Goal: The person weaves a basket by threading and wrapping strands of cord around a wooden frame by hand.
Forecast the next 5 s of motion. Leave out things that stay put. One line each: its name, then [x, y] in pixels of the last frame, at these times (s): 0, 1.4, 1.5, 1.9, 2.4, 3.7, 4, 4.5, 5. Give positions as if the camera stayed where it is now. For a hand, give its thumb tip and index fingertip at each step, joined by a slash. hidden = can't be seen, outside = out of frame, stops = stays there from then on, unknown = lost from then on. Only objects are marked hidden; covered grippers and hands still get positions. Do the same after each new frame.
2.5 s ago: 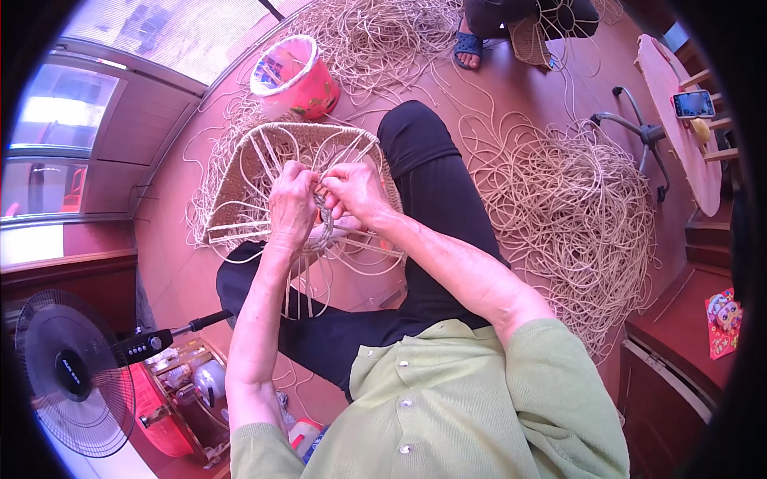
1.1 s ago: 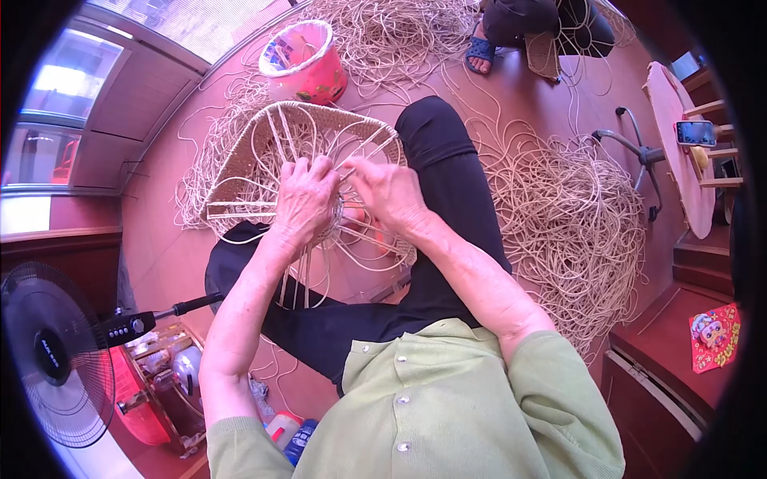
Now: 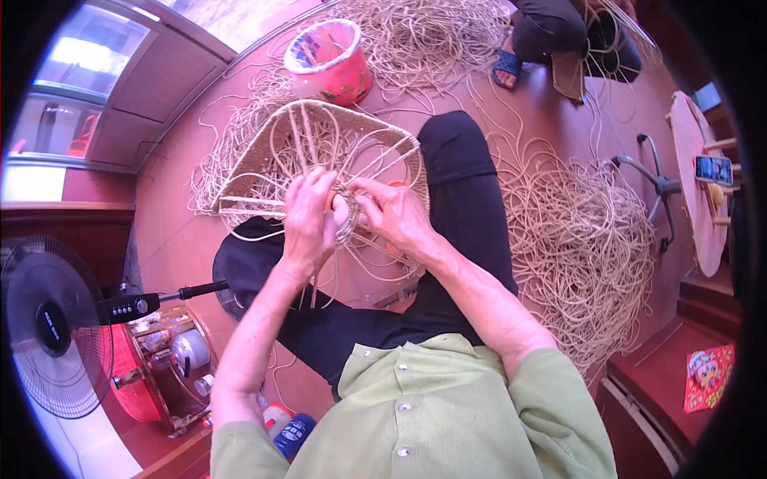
woven basket with spoked frame: [326, 192] [330, 198] [335, 195] [344, 207] [354, 239] [348, 244] stops
left hand: [321, 206]/[329, 172] [361, 292]/[348, 264] [361, 277]/[346, 251] [290, 256]/[283, 225] [294, 214]/[280, 193] [322, 347]/[288, 340] [288, 374]/[286, 370] [261, 187]/[259, 177] [202, 230]/[200, 211]
right hand: [362, 199]/[357, 186] [277, 181]/[256, 166] [280, 183]/[260, 162] [345, 157]/[349, 133] [391, 234]/[382, 228] [418, 190]/[415, 175] [422, 190]/[417, 176] [403, 160]/[406, 152] [400, 172]/[398, 134]

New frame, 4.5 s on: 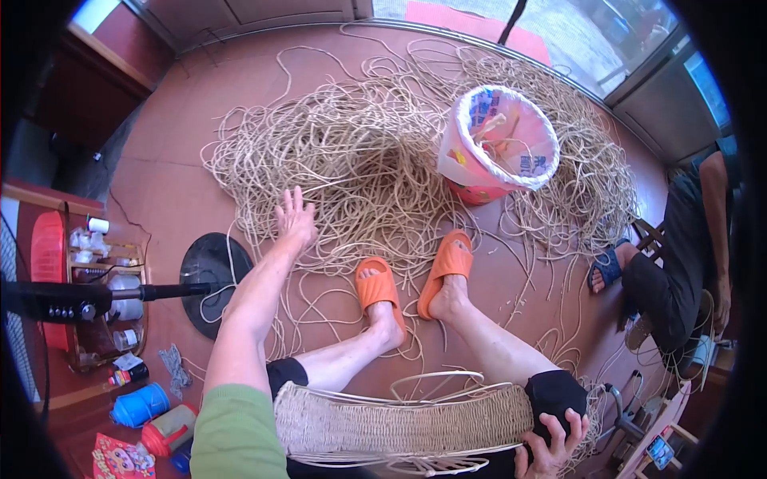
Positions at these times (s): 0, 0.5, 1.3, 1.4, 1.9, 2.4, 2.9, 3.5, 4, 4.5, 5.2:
woven basket with spoked frame: [401, 425] [401, 425] [401, 425] [401, 425] [401, 425] [401, 425] [401, 425] [401, 425] [401, 425] [414, 414] [414, 429]
long strand of beige cord: hidden [303, 447] outside outside outside outside outside outside outside [551, 404] [530, 467]
left hand: [307, 228]/[311, 209] outside outside outside [54, 339]/[57, 320] [78, 358]/[81, 350] outside outside [388, 449]/[395, 437] [400, 397]/[404, 380] [435, 459]/[447, 452]
right hand: [523, 441]/[530, 434] [517, 464]/[548, 449] unknown

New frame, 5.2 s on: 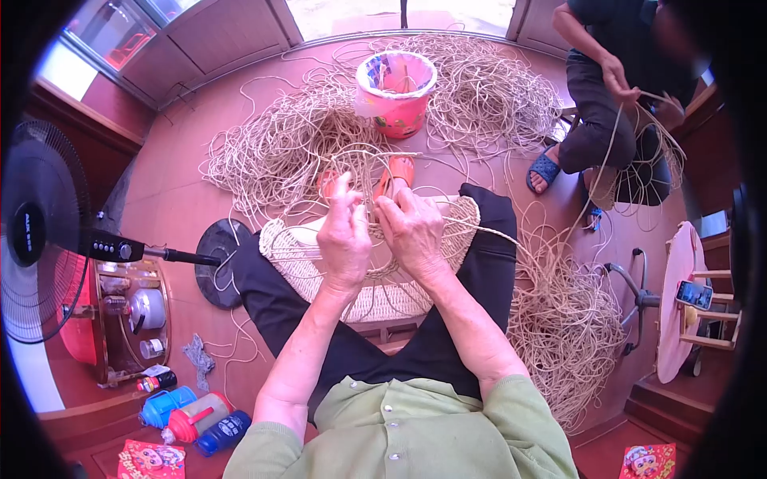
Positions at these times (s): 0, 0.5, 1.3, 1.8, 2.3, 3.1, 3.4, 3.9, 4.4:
long strand of beige cord: [461, 224] [454, 225] [424, 227] [432, 238] [437, 249] [423, 194] [415, 211] [414, 183] [379, 234]
left hand: [357, 210]/[346, 175] [359, 205]/[358, 162] [299, 208]/[258, 182] [340, 186]/[318, 134] [313, 238]/[296, 224] [313, 215]/[311, 214] [329, 219]/[329, 212] [311, 202]/[313, 203] [341, 223]/[343, 210]
right hand: [383, 213]/[384, 205] [379, 220]/[383, 208] [358, 196]/[360, 189] [354, 209]/[353, 204] [368, 235]/[362, 221] [349, 194]/[348, 187] [344, 213]/[340, 198] [327, 209]/[329, 202] [384, 243]/[395, 247]

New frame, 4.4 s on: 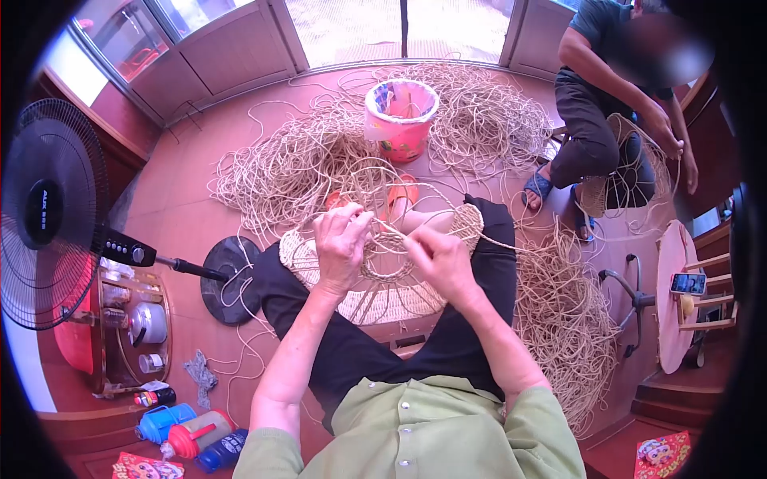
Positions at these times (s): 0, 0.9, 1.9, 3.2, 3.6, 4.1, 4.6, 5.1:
long strand of beige cord: [401, 235] [434, 199] [412, 224] [414, 208] [431, 244] [433, 173] [424, 163] [438, 185]
left hand: [366, 226]/[370, 213] [369, 217]/[369, 212] [375, 239]/[378, 226] [348, 216]/[336, 203] [340, 220]/[333, 217] [375, 208]/[371, 168] [378, 206]/[376, 166] [375, 202]/[361, 159]
right hand: [407, 241]/[416, 246] [389, 235]/[392, 225] [409, 241]/[402, 238] [412, 231]/[410, 219] [414, 241]/[408, 240] [427, 167]/[416, 165] [428, 168]/[420, 169] [394, 198]/[399, 193]

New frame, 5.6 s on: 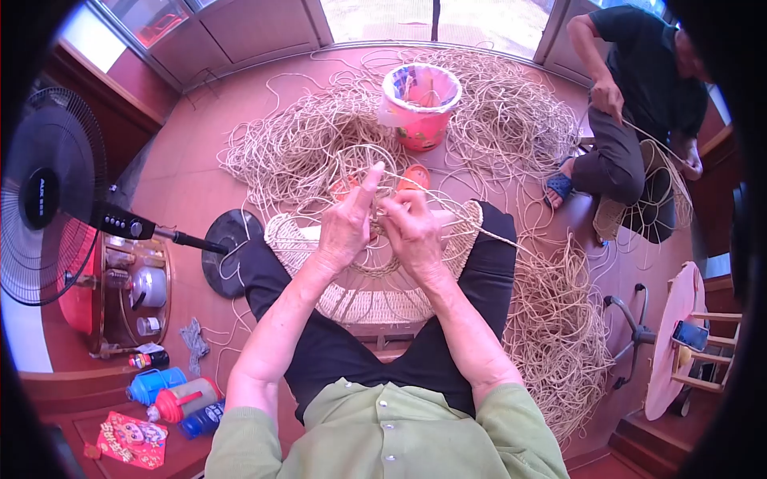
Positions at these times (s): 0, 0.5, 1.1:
long strand of beige cord: [431, 199] [418, 196] [413, 187]
left hand: [365, 208]/[374, 161] [331, 233]/[304, 210] [343, 201]/[300, 159]
right hand: [384, 219]/[386, 209] [384, 230]/[385, 222] [359, 216]/[360, 204]

